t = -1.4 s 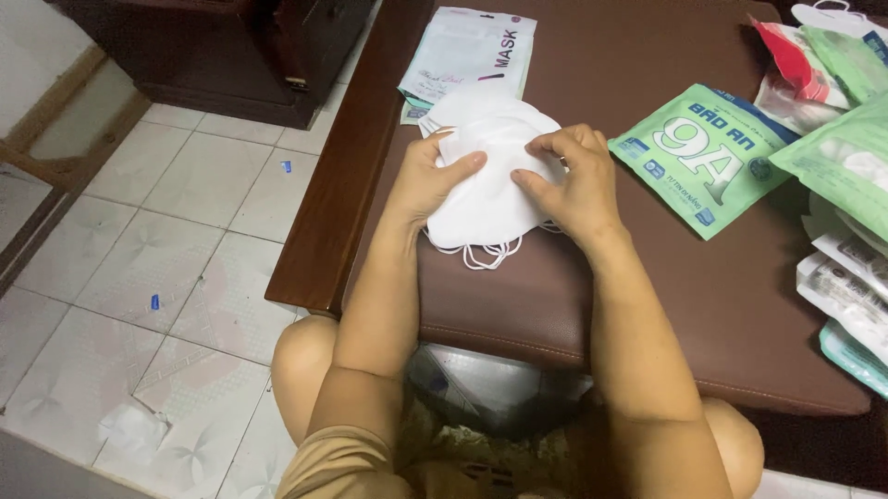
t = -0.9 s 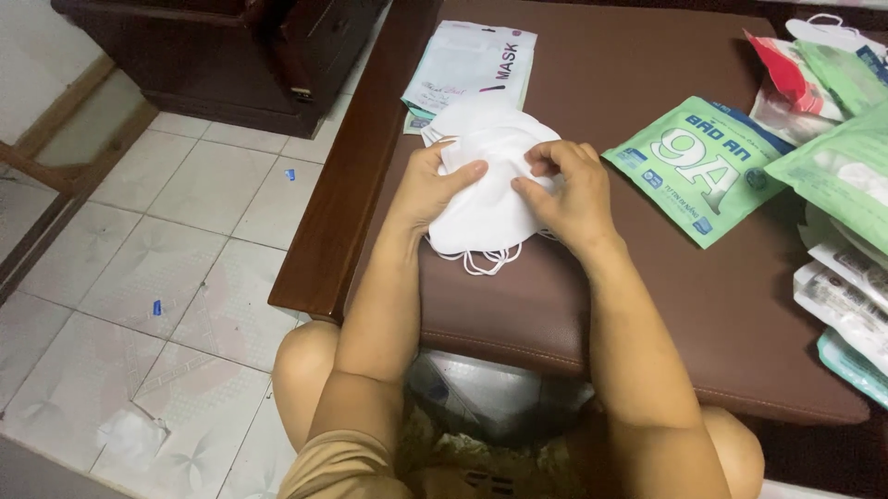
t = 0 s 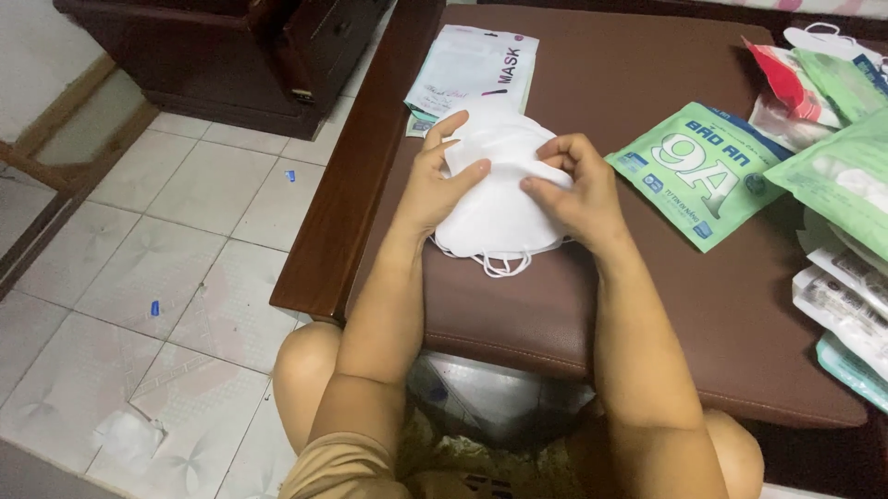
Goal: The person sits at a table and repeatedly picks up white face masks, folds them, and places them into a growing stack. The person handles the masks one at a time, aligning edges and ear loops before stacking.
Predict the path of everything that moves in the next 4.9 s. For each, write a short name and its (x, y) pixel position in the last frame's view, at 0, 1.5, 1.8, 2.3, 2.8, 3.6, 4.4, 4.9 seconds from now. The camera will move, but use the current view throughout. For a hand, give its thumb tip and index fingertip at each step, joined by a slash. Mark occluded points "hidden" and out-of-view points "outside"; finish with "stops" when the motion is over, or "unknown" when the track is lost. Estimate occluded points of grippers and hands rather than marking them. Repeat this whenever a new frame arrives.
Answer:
stack of white face masks: (497, 183) (480, 148) (479, 149) (490, 155) (493, 162) (503, 164) (450, 114) (462, 135)
white face mask: hidden hidden hidden (621, 121) (514, 167) (512, 170) hidden hidden
white face mask: hidden hidden hidden hidden hidden hidden (557, 170) (582, 135)
left hand: (488, 167)/(483, 154) (451, 127)/(449, 124) (446, 118)/(441, 115) (466, 131)/(454, 124) (475, 139)/(472, 129) (502, 157)/(499, 156) (425, 111)/(424, 108) (450, 138)/(450, 134)
right hand: (527, 183)/(545, 151) (512, 160)/(531, 151) (538, 154)/(543, 145) (646, 115)/(645, 114) (566, 139)/(569, 138) (563, 132)/(573, 129) (516, 174)/(519, 167) (617, 123)/(629, 121)

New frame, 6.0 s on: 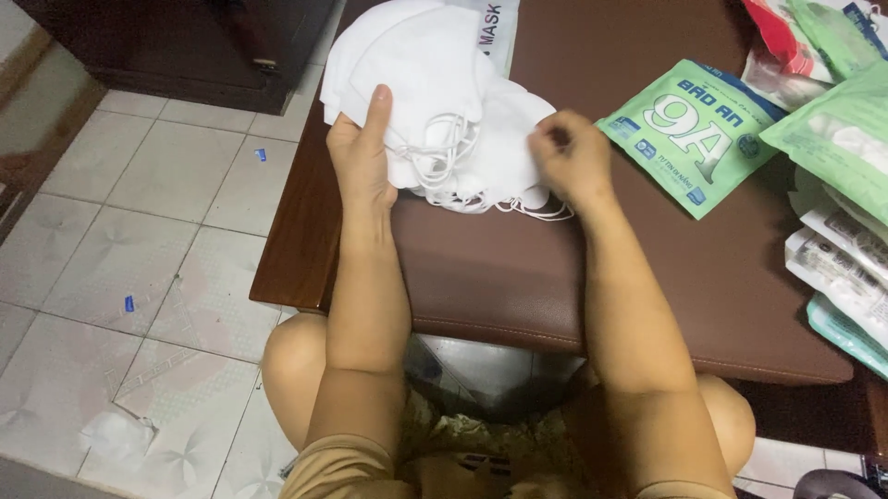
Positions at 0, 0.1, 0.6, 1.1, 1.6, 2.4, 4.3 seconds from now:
stack of white face masks: (405, 86) (405, 89) (468, 132) (419, 94) (419, 103) (422, 96) (486, 134)
white face mask: (513, 136) (530, 121) (510, 149) (438, 84) hidden hidden hidden
white face mask: hidden hidden hidden (517, 137) (553, 103) (446, 91) hidden
left hand: (384, 90)/(381, 73) (387, 90)/(386, 76) (462, 111)/(463, 119) (393, 85)/(387, 79) (403, 97)/(395, 83) (412, 89)/(391, 82) (449, 123)/(447, 112)
right hand: (539, 138)/(536, 135) (580, 108)/(581, 107) (552, 119)/(560, 113) (522, 142)/(548, 110) (586, 98)/(589, 99) (529, 121)/(548, 105) (566, 100)/(563, 94)

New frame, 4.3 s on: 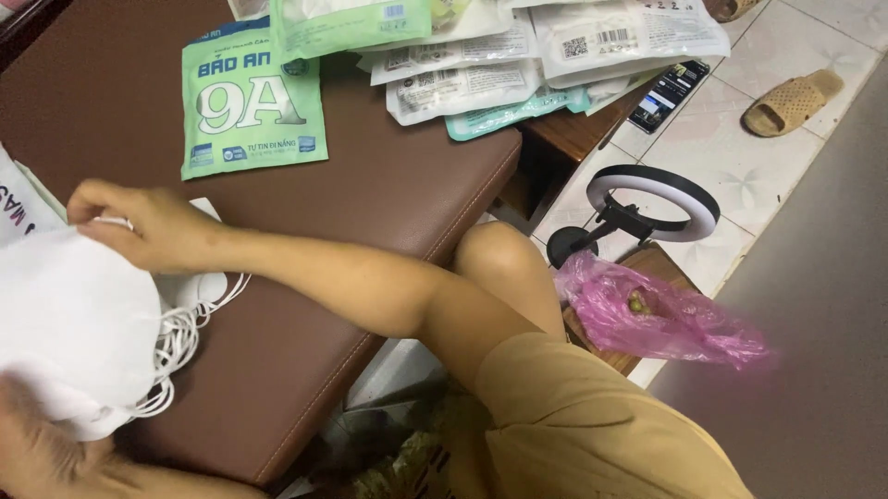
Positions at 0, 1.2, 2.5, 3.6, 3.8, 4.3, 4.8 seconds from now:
stack of white face masks: (69, 326) outside outside (59, 356) (20, 374) outside outside
left hand: (10, 372)/(17, 350) outside outside outside outside outside outside
right hand: (82, 227)/(76, 223) (186, 238)/(165, 211) (135, 258)/(127, 234) (108, 240)/(104, 233) (119, 269)/(113, 247) (132, 258)/(129, 254) (97, 298)/(83, 271)

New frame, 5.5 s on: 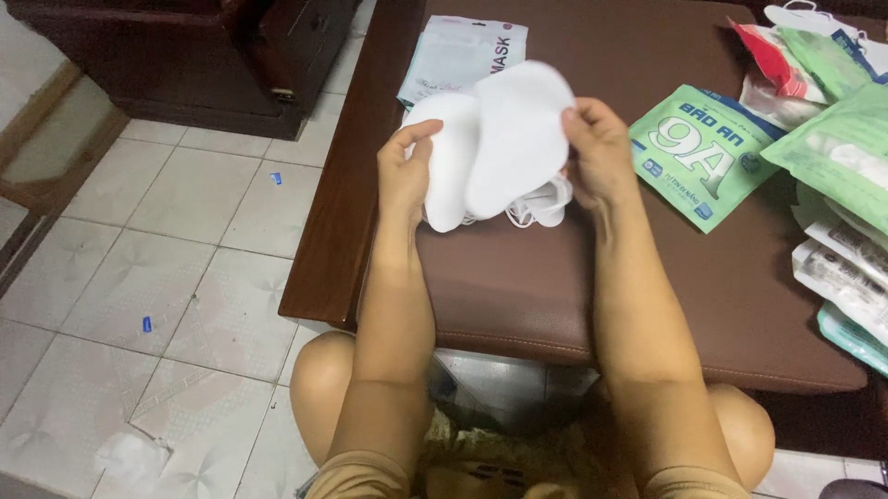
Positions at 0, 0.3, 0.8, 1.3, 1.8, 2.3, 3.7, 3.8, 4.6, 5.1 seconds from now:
stack of white face masks: (444, 152) (467, 161) (436, 140) (446, 145) (450, 151) (471, 175) (448, 149) (421, 132) (440, 151) (467, 159)
white face mask: (518, 136) (481, 153) (436, 136) (446, 141) (450, 147) hidden hidden hidden hidden hidden
white face mask: hidden hidden (518, 152) (518, 153) (557, 121) (478, 166) hidden hidden hidden hidden
white face mask: hidden hidden hidden hidden hidden hidden hidden hidden (556, 105) (496, 143)
left hand: (426, 140)/(440, 125) (448, 130)/(442, 131) (404, 129)/(401, 107) (412, 135)/(419, 114) (414, 136)/(428, 121) (467, 148)/(459, 152) (427, 126)/(416, 126) (396, 119)/(390, 118) (419, 132)/(418, 130) (444, 135)/(441, 134)
right hand: (566, 112)/(563, 110) (535, 122)/(533, 119) (529, 160)/(538, 148) (521, 165)/(543, 142) (587, 113)/(596, 97) (508, 140)/(516, 130) (528, 111)/(529, 110) (499, 128)/(517, 110) (607, 94)/(616, 96) (546, 115)/(553, 115)

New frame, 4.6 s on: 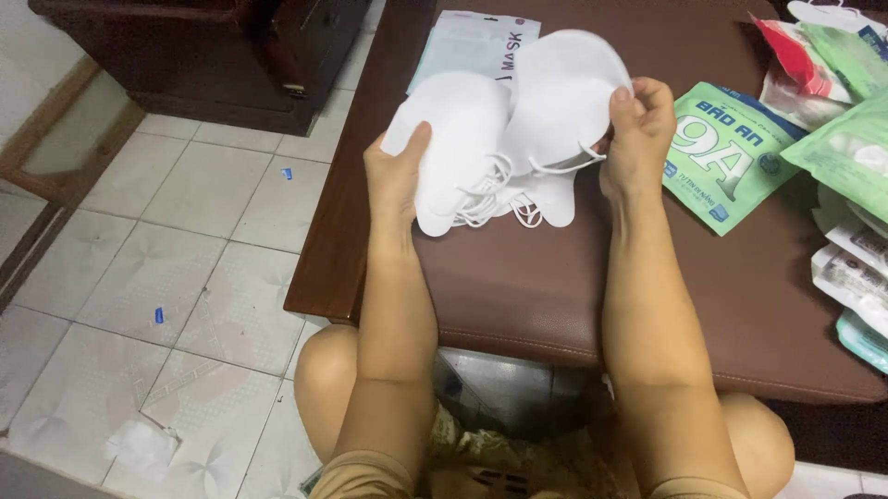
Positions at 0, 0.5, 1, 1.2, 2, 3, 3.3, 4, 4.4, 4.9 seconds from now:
stack of white face masks: (447, 146) (474, 154) (403, 112) (405, 113) (445, 139) (464, 147) (465, 152) (409, 120) (416, 123) (428, 128)
white face mask: (566, 100) (504, 138) (407, 105) (407, 108) hidden hidden hidden hidden hidden hidden
white face mask: hidden hidden (496, 146) (494, 142) (523, 128) (508, 129) (486, 147) (412, 113) hidden hidden
white face mask: hidden hidden hidden hidden hidden hidden hidden (502, 152) (523, 151) (529, 153)
left hand: (426, 126)/(425, 124) (451, 129)/(449, 128) (373, 101)/(373, 104) (378, 101)/(376, 102) (427, 121)/(423, 119) (449, 122)/(437, 118) (467, 122)/(446, 119) (388, 105)/(385, 104) (395, 109)/(388, 109) (417, 106)/(402, 104)
right hand: (619, 88)/(629, 91) (556, 110)/(563, 109) (481, 164)/(508, 116) (489, 162)/(506, 122) (568, 107)/(579, 84) (564, 103)/(568, 94) (528, 121)/(538, 108) (502, 169)/(515, 149) (544, 140)/(552, 129) (544, 155)/(556, 143)

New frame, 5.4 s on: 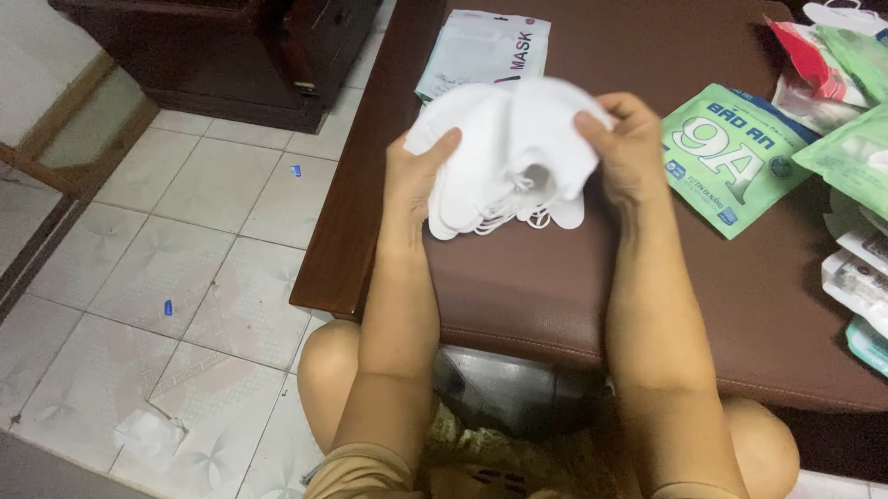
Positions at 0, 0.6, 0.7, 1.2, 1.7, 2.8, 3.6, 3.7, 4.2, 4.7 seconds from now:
stack of white face masks: (469, 152) (484, 159) (485, 160) (483, 155) (476, 152) (502, 159) (507, 159) (499, 152) (445, 130) (465, 134)
white face mask: (552, 134) (501, 159) (501, 160) (499, 156) hidden hidden hidden hidden hidden hidden
white face mask: hidden hidden hidden hidden hidden hidden hidden hidden (542, 155) (552, 136)
left hand: (458, 133)/(451, 124) (480, 132)/(457, 128) (477, 132)/(455, 129) (467, 130)/(440, 118) (457, 121)/(439, 111) (495, 136)/(446, 90) (480, 130)/(499, 134) (476, 133)/(478, 126) (416, 114)/(422, 104) (455, 121)/(462, 125)
right hand: (578, 117)/(592, 110) (552, 152)/(569, 133) (545, 165)/(564, 143) (571, 135)/(577, 133) (562, 142)/(566, 136) (553, 117)/(558, 117) (556, 115)/(562, 114) (560, 107)/(567, 109) (576, 134)/(586, 131) (596, 101)/(609, 99)

